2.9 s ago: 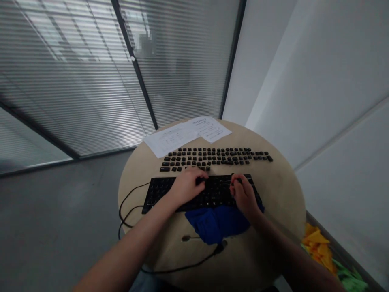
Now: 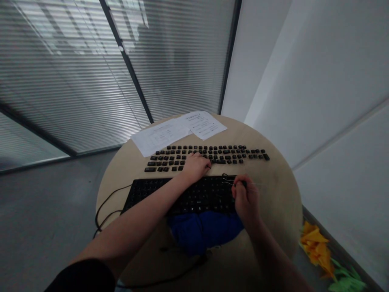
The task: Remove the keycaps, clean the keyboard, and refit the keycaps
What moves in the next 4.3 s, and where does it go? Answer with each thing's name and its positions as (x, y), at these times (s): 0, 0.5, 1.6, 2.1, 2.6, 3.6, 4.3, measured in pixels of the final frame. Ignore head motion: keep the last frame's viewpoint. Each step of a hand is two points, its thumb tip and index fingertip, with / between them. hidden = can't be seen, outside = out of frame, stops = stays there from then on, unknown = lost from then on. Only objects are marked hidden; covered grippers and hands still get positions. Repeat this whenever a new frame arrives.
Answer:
wire keycap puller: (239, 183) (227, 189) (204, 204) (211, 197) (246, 181) (218, 192) (218, 196)
small black keycap: hidden hidden hidden (191, 203) (216, 168) (211, 169) (211, 169)
left hand: (207, 168)/(208, 168) (203, 167)/(203, 167) (189, 206)/(192, 202) (193, 204)/(196, 204) (214, 170)/(214, 168) (198, 202)/(202, 199) (201, 206)/(202, 205)
right hand: (235, 184)/(233, 186) (220, 191)/(218, 194) (200, 205)/(198, 210) (206, 197)/(205, 202) (242, 181)/(241, 184) (214, 196)/(212, 199) (213, 199)/(212, 203)

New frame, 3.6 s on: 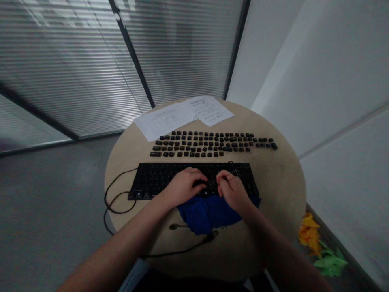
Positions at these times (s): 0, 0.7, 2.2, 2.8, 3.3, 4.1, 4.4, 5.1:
wire keycap puller: (224, 178) (224, 181) (248, 178) (274, 170) (279, 172) (238, 178) (242, 179) (237, 182)
long black keycap: hidden hidden (220, 175) (230, 152) stops
left hand: (204, 186)/(208, 183) (206, 190)/(208, 189) (221, 177)/(222, 177) (225, 153)/(226, 153) (227, 154)/(226, 154) (214, 186)/(220, 184) (217, 187)/(221, 184) (218, 187)/(223, 186)
right hand: (220, 181)/(217, 184) (219, 183)/(217, 187) (242, 177)/(240, 181) (269, 169)/(266, 171) (274, 170)/(271, 171) (234, 181)/(233, 185) (238, 181)/(236, 184) (234, 184)/(233, 189)

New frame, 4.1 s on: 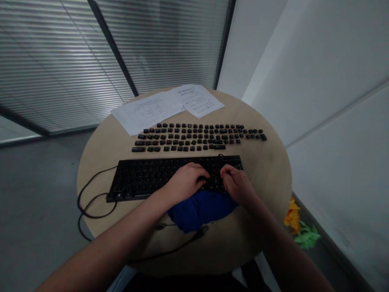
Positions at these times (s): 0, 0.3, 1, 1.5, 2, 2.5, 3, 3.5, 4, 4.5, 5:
wire keycap puller: (228, 172) (232, 173) (227, 176) (232, 174) (254, 170) (273, 167) (256, 169) (239, 171) (239, 176) (246, 173) (279, 172)
small black keycap: hidden hidden hidden (217, 179) (222, 163) (231, 145) stops
small black keycap: hidden hidden hidden hidden hidden hidden hidden hidden hidden (230, 176) (240, 144)
left hand: (203, 181)/(210, 179) (206, 182)/(210, 180) (207, 182)/(213, 181) (214, 182)/(216, 180) (220, 165)/(223, 164) (230, 147)/(229, 147) (231, 145)/(230, 146) (220, 179)/(226, 177) (223, 180)/(226, 177) (226, 179)/(229, 176) (237, 145)/(238, 144)
right hand: (224, 176)/(223, 179) (227, 175)/(225, 179) (223, 178)/(222, 184) (230, 176)/(227, 179) (250, 169)/(248, 172) (268, 165)/(265, 168) (250, 170)/(248, 173) (236, 175)/(235, 178) (236, 178)/(234, 182) (242, 174)/(240, 176) (275, 171)/(274, 173)

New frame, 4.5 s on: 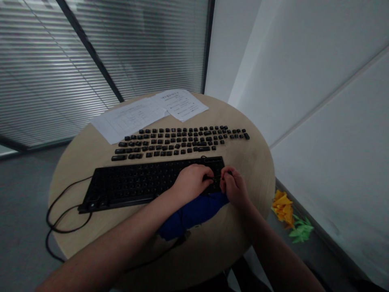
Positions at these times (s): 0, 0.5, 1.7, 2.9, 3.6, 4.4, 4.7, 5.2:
wire keycap puller: (228, 174) (257, 170) (229, 171) (233, 176) (256, 171) (233, 170) (229, 172) (233, 173)
small black keycap: (213, 178) (222, 145) (219, 147) stops
small black keycap: hidden hidden hidden (216, 180) (224, 146) stops
left hand: (210, 181)/(213, 179) (220, 146)/(222, 145) (209, 182)/(214, 179) (213, 181)/(216, 180) (222, 147)/(223, 147) (213, 181)/(218, 177) stops
right hand: (224, 175)/(222, 177) (254, 170)/(253, 172) (225, 174)/(222, 177) (228, 175)/(226, 178) (251, 169)/(248, 172) (229, 173)/(227, 175) (226, 174)/(224, 178) (228, 175)/(225, 180)

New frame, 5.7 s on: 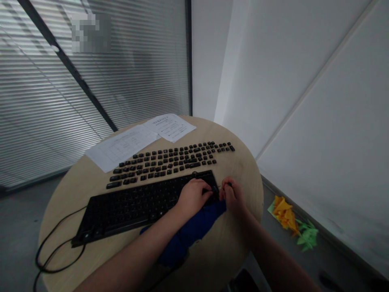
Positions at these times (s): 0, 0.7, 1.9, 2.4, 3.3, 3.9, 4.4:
wire keycap puller: (227, 185) (254, 177) (239, 175) (230, 190) stops
small black keycap: (213, 191) (220, 158) stops
left hand: (211, 193)/(211, 192) (219, 162)/(222, 159) (201, 184)/(203, 181) (205, 197)/(210, 192) stops
right hand: (224, 186)/(223, 188) (253, 177)/(252, 178) (237, 174)/(235, 176) (226, 188)/(226, 191) (223, 189)/(224, 192) (219, 193)/(221, 196) (222, 189)/(225, 194)

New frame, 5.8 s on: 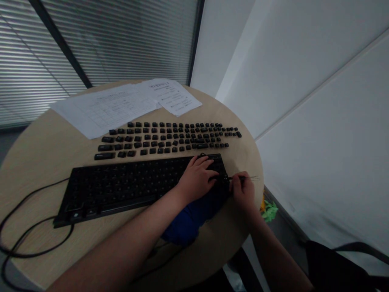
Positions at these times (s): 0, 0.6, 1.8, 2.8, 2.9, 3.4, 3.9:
wire keycap puller: (239, 178) (238, 178) (242, 170) (241, 175) (240, 175) (240, 176) (254, 176)
oblong black keycap: (224, 179) (224, 179) (224, 179) (224, 179) (224, 179) (224, 179) (233, 173)
right hand: (234, 176)/(234, 179) (232, 176)/(233, 179) (243, 163)/(239, 170) (233, 173)/(233, 178) (232, 173)/(231, 179) (231, 175)/(231, 179) (249, 171)/(247, 176)

